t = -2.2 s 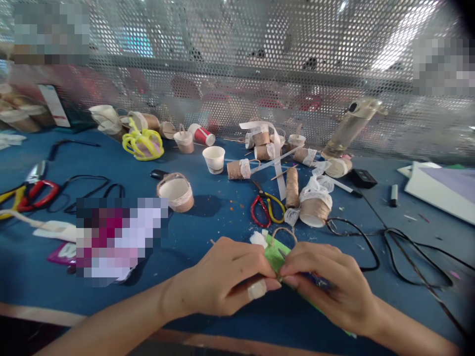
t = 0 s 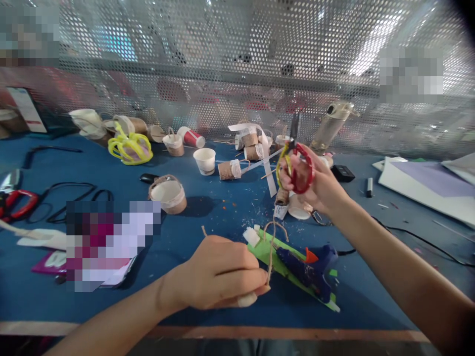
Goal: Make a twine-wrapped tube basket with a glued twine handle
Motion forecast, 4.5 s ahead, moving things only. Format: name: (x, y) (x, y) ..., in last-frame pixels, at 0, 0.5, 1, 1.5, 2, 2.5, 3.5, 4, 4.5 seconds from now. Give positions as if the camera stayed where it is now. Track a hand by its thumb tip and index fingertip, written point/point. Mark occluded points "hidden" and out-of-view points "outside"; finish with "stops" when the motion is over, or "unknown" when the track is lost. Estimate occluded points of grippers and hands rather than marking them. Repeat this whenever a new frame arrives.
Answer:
piece of jute twine: (269, 280) (260, 262) (262, 265) (265, 268) (253, 242) (252, 231) (258, 244) (258, 238) (260, 240)
scissors with red and yellow handles: (296, 158) (307, 204) (330, 296) (313, 292) (311, 263) (260, 207) (266, 203) stops
left hand: (263, 285)/(267, 281) (253, 263)/(257, 266) (257, 275)/(253, 276) (264, 279)/(262, 274) (254, 253)/(256, 256) (246, 240)/(253, 242) (253, 244)/(253, 258) (251, 240)/(255, 246) (253, 247)/(257, 245)

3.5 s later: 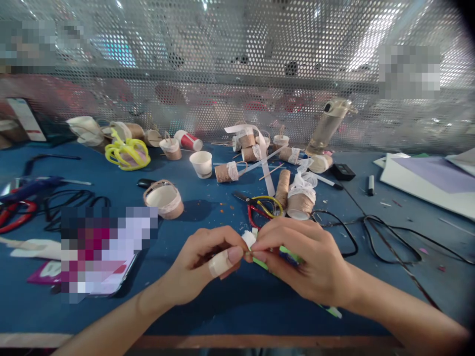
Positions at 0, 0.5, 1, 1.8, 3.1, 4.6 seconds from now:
piece of jute twine: (249, 252) (250, 245) (252, 247) (249, 253) (252, 259) (253, 242)
left hand: (244, 252)/(245, 267) (243, 247)/(247, 254) (245, 256)/(250, 253) (247, 258)/(251, 253) (250, 260)/(248, 270) (237, 253)/(248, 246)

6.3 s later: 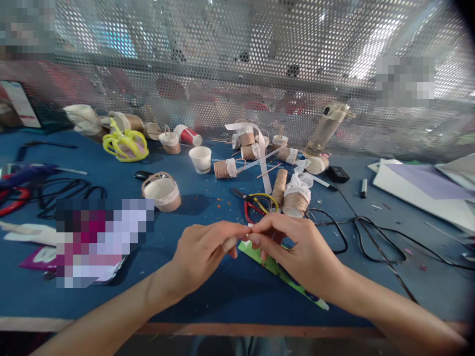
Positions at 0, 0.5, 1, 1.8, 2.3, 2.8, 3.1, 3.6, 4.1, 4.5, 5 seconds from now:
piece of jute twine: (248, 234) (247, 231) (250, 229) (250, 229) (250, 230) (254, 239) (256, 248) (255, 249) (255, 253) (256, 257) (256, 259)
dark blue hot glue gun: (300, 279) (300, 279) (300, 279) (300, 279) (300, 279) (300, 279) (300, 279) (306, 275) (331, 279) (318, 284) (304, 280)
left hand: (234, 236)/(246, 232) (243, 229)/(245, 233) (249, 227)/(243, 236) (244, 228)/(243, 236) (239, 234)/(249, 231) (243, 238)/(251, 239) (250, 247)/(254, 247) (248, 246)/(254, 252) (247, 251)/(253, 253) (242, 252)/(249, 256) (244, 254)/(249, 256)
right hand: (252, 237)/(250, 243) (252, 237)/(250, 241) (257, 234)/(255, 240) (259, 232)/(257, 239) (258, 235)/(256, 242) (268, 245)/(268, 250) (322, 264)/(288, 252) (330, 272)/(301, 267) (345, 276)/(325, 269) (321, 271)/(316, 271) (312, 266)/(306, 265)

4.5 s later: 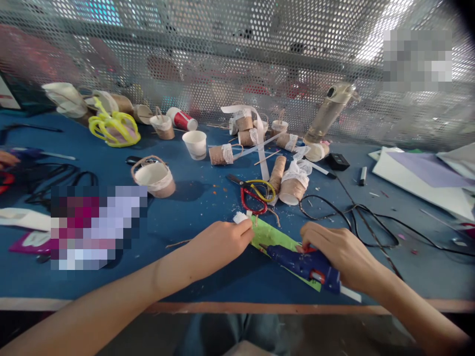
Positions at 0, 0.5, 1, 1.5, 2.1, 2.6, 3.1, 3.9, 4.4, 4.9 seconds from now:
dark blue hot glue gun: (310, 267) (297, 263) (296, 261) (296, 260) stops
right hand: (314, 255)/(310, 254) (305, 250)/(300, 250) (306, 250)/(302, 251) (310, 248)/(303, 249) (309, 248)/(303, 248) (307, 248)/(302, 249) (308, 248)/(302, 248) (312, 250)/(303, 248) stops

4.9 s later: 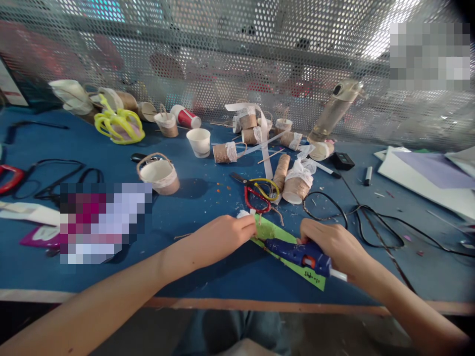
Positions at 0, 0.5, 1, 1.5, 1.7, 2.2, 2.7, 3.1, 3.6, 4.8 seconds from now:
piece of jute twine: (254, 237) (255, 237) (254, 237) (254, 236) (253, 234) (261, 230) (254, 237) (252, 229) stops
dark blue hot glue gun: (304, 256) (301, 257) (301, 258) (313, 258) (306, 251) (309, 245) stops
left hand: (248, 233)/(249, 236) (249, 233)/(249, 236) (249, 233)/(249, 237) (249, 234)/(252, 238) (247, 233)/(254, 239) (248, 229)/(260, 232) (238, 238)/(251, 233) (236, 232)/(246, 228) (233, 231)/(243, 225) (238, 232)/(249, 226)
right hand: (316, 250)/(309, 247) (315, 249)/(306, 247) (315, 249)/(307, 247) (326, 252)/(311, 248) (331, 254)/(303, 238) (319, 238)/(302, 230) (273, 218)/(280, 236) (258, 221)/(256, 244) (257, 223)/(263, 232) (251, 234)/(248, 244)

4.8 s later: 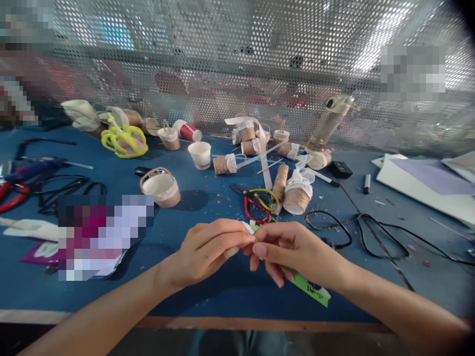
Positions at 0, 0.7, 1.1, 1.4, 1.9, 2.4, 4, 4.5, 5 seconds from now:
piece of jute twine: (254, 240) (255, 243) (256, 248) (254, 240) (252, 247) (251, 229) (251, 252) (250, 252) (255, 246)
dark blue hot glue gun: (309, 261) (309, 261) (309, 261) (309, 261) (309, 261) (309, 261) (359, 267) (351, 233) (334, 235)
left hand: (238, 247)/(249, 240) (239, 249)/(251, 243) (241, 249)/(252, 245) (239, 245)/(250, 241) (240, 245)/(252, 242) (238, 230)/(250, 230) (248, 251)/(253, 250) (249, 250)/(254, 249) (246, 241)/(255, 246)
right hand: (252, 249)/(248, 258) (250, 252)/(251, 268) (249, 265)/(258, 267) (250, 249)/(249, 266) (245, 258)/(261, 264) (249, 315)/(253, 318) (350, 246)/(327, 238) (311, 223)/(318, 219) (303, 228)/(307, 220)

